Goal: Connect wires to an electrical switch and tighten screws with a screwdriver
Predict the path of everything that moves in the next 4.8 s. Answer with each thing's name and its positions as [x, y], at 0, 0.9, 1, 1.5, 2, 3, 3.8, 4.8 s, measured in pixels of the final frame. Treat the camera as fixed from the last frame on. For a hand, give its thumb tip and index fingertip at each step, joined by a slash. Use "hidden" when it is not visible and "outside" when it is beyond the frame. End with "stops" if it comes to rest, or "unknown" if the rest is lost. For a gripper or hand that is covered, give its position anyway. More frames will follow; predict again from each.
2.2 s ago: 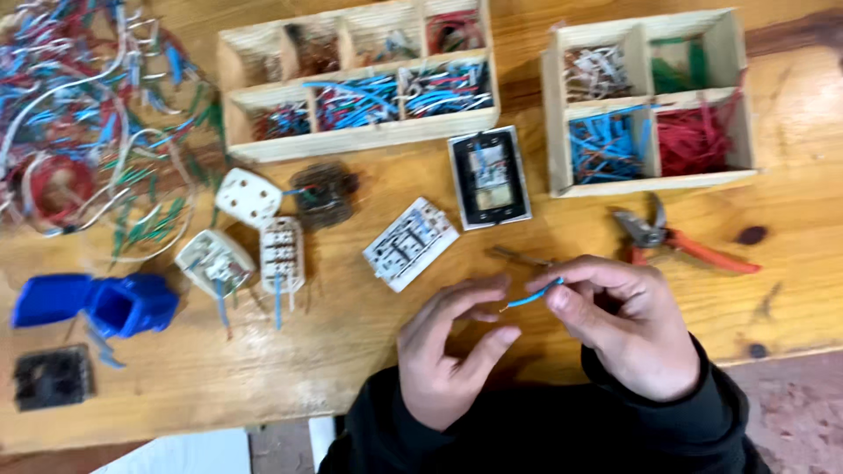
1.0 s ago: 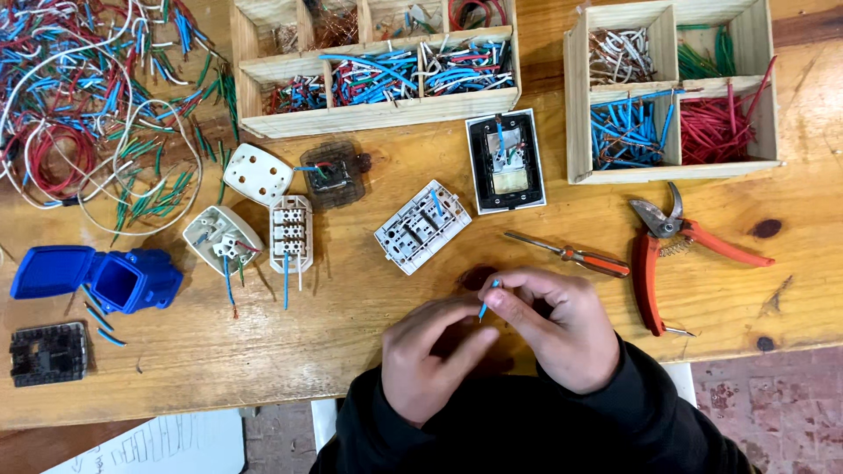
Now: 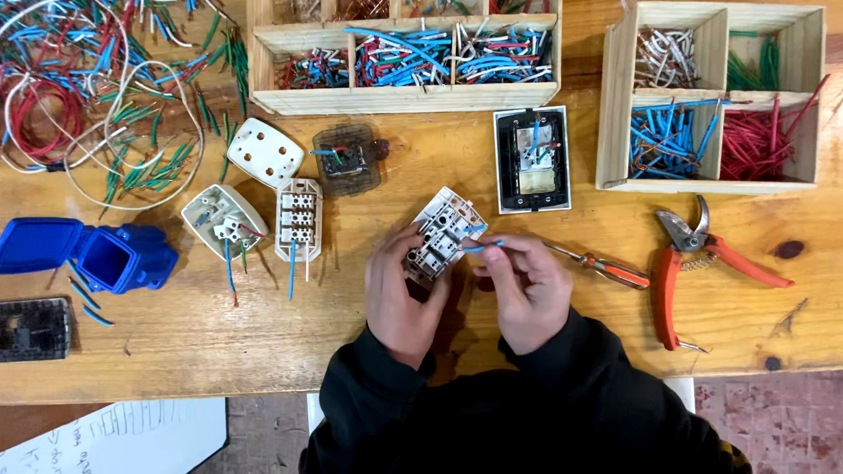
white electrical switch: [444, 237] [443, 240] [443, 241] [444, 245] [440, 247] [451, 236] [446, 235] [471, 239]
short blue wire: [479, 248] [472, 246] [470, 248] [472, 250] [466, 255] [699, 157] hidden hidden
left hand: [445, 263]/[420, 237] [449, 267]/[427, 241] [455, 268]/[429, 241] [456, 272]/[422, 234] [456, 272]/[419, 230] [454, 269]/[421, 231] [457, 264]/[411, 224] [514, 326]/[525, 324]
right hand: [488, 248]/[481, 243] [470, 243]/[470, 239] [467, 246]/[468, 240] [467, 246]/[467, 244] [461, 253]/[460, 250] [686, 157]/[700, 150] [670, 110]/[688, 130] [532, 315]/[526, 311]

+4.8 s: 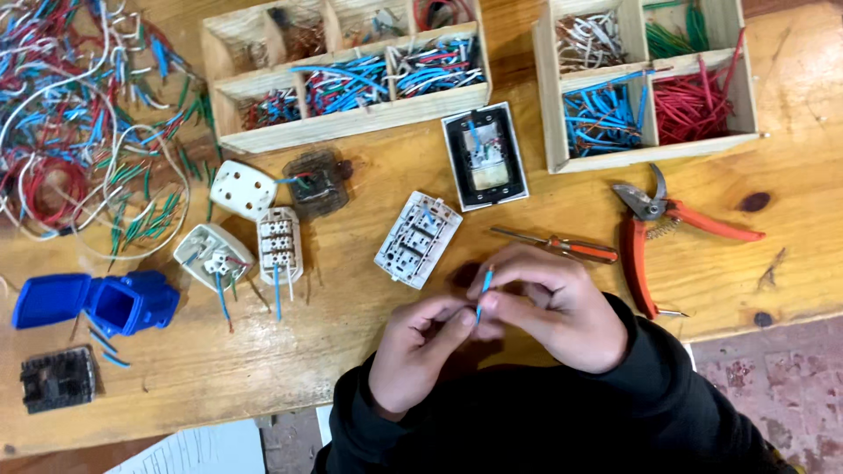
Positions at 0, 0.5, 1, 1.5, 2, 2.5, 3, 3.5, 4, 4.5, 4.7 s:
short blue wire: [483, 292] [450, 243] [445, 248] [447, 248] [461, 250] [440, 302] [440, 307] [458, 309] [463, 310] [467, 331] [471, 332]
left hand: [473, 316]/[487, 313] [432, 268]/[394, 240] [427, 267]/[386, 239] [428, 268]/[384, 238] [427, 271]/[381, 239] [433, 306]/[433, 294] [433, 308]/[429, 302] [434, 319]/[426, 313] [423, 322]/[421, 316] [421, 336]/[419, 337] [433, 340]/[429, 337]
right hand: [483, 302]/[478, 299] [444, 241]/[446, 245] [434, 247]/[439, 247] [435, 246]/[438, 246] [458, 248]/[454, 244] [451, 305]/[447, 299] [453, 309]/[445, 300] [461, 329]/[462, 303] [458, 320]/[462, 303] [466, 337]/[470, 321] [475, 338]/[498, 263]

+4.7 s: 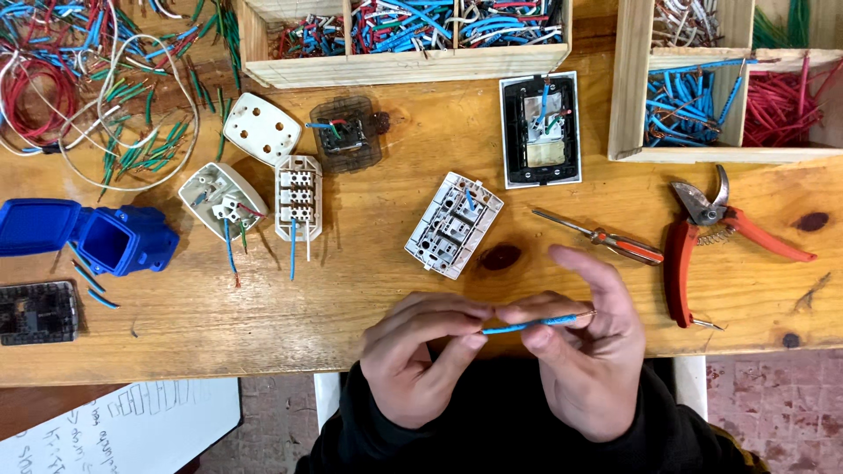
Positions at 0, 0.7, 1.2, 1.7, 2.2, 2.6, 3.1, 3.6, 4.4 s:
short blue wire: [527, 325] [531, 302] [527, 300] [484, 234] [484, 232] [493, 228] stops
left hand: [487, 329]/[480, 326] [488, 316]/[480, 311] [483, 310]/[479, 308] [474, 253]/[431, 214] stops
right hand: [530, 332]/[558, 252] [527, 311]/[526, 297] [531, 305]/[518, 298] [481, 232]/[482, 233] [491, 231]/[490, 227] [493, 229]/[496, 227] [492, 232]/[500, 229] stops

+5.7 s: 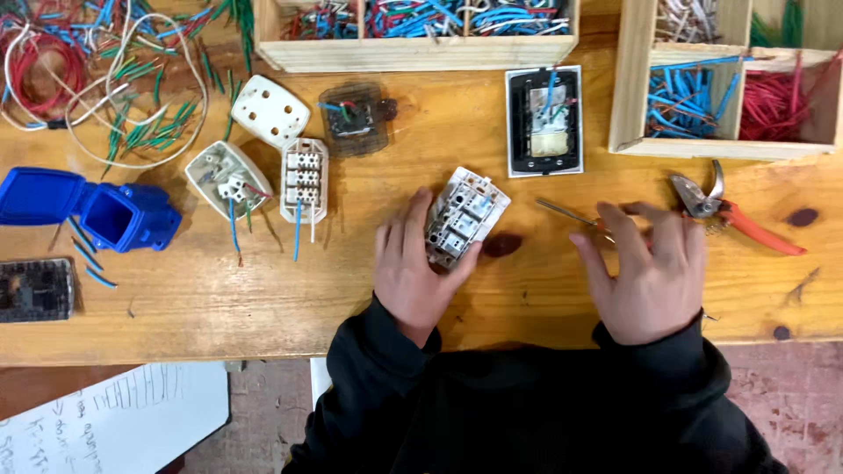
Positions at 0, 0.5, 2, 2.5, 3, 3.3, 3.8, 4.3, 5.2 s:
white electrical switch: [465, 217] [459, 215] [463, 208] [466, 208] [464, 206] [464, 205] [456, 205] stops
orange-handled screwdriver: [595, 226] [549, 266] [530, 256] [538, 239] [530, 238] [519, 251] [509, 239] [495, 231] [514, 240]
left hand: [478, 241]/[425, 193] [468, 236]/[431, 206] [470, 229]/[445, 210] [471, 228]/[447, 207] [467, 227]/[443, 206] [466, 226]/[441, 209] [461, 225]/[440, 206] [458, 222]/[433, 207] [458, 225]/[431, 210]
right hand: [579, 229]/[602, 209] [555, 275]/[569, 263] [564, 290]/[536, 265] [582, 279]/[558, 255] [536, 289]/[555, 228] [526, 285]/[551, 251] [538, 274]/[516, 253] [550, 266]/[499, 235] [516, 254]/[571, 254]

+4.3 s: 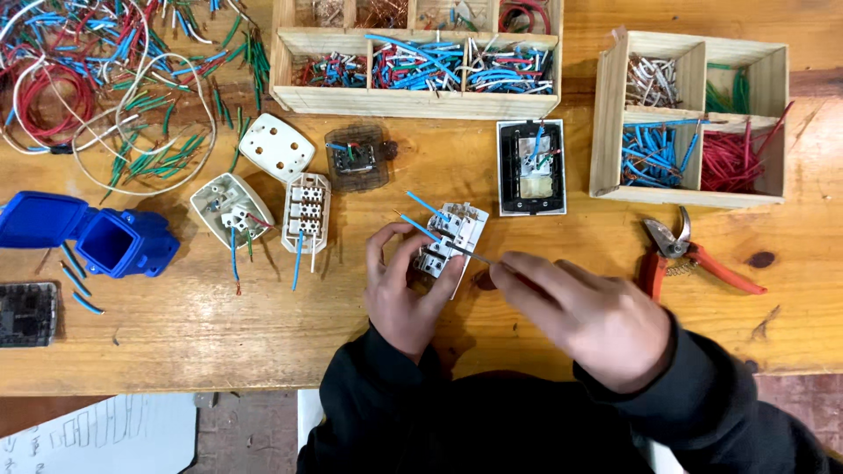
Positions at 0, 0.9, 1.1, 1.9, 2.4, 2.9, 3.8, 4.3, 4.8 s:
orange-handled screwdriver: [494, 266] [510, 274] [506, 275] [512, 265] [503, 271] [519, 273] [487, 266] [503, 267] [576, 265]
left hand: [457, 257]/[434, 241] [456, 259]/[431, 244] [456, 259]/[428, 243] [462, 261]/[434, 243] [462, 263]/[435, 243] [466, 261]/[439, 245] [464, 263]/[437, 247] [465, 261]/[441, 242] [463, 251]/[421, 216]
right hand: [544, 300]/[497, 269] [512, 288]/[563, 289] [530, 314]/[536, 259] [515, 279]/[536, 260] [535, 286]/[501, 264] [516, 302]/[506, 246] [541, 287]/[492, 262] [510, 262]/[496, 263] [572, 271]/[584, 255]

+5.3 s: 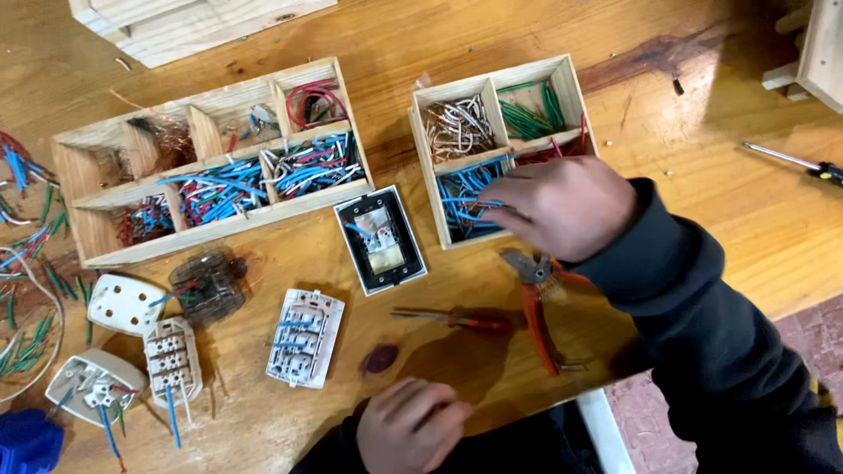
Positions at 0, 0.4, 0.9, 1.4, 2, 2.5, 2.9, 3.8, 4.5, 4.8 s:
short blue wire: hidden hidden hidden hidden hidden [376, 410] [361, 462] outside [339, 440] [344, 453]
left hand: [461, 408]/[466, 404] [461, 374]/[480, 367] [465, 369]/[481, 358] [470, 373]/[480, 352] [469, 373]/[478, 351] [344, 420]/[390, 393] outside [356, 469]/[383, 459] [339, 449]/[342, 438] [330, 465]/[362, 462]
right hand: [487, 213]/[493, 200] [495, 166]/[518, 181] [501, 204]/[501, 210] [489, 182]/[471, 185] [457, 179]/[444, 195] [375, 407]/[376, 398] [366, 448]/[362, 437] [341, 457]/[349, 467] [347, 430]/[346, 430] [347, 443]/[352, 444]

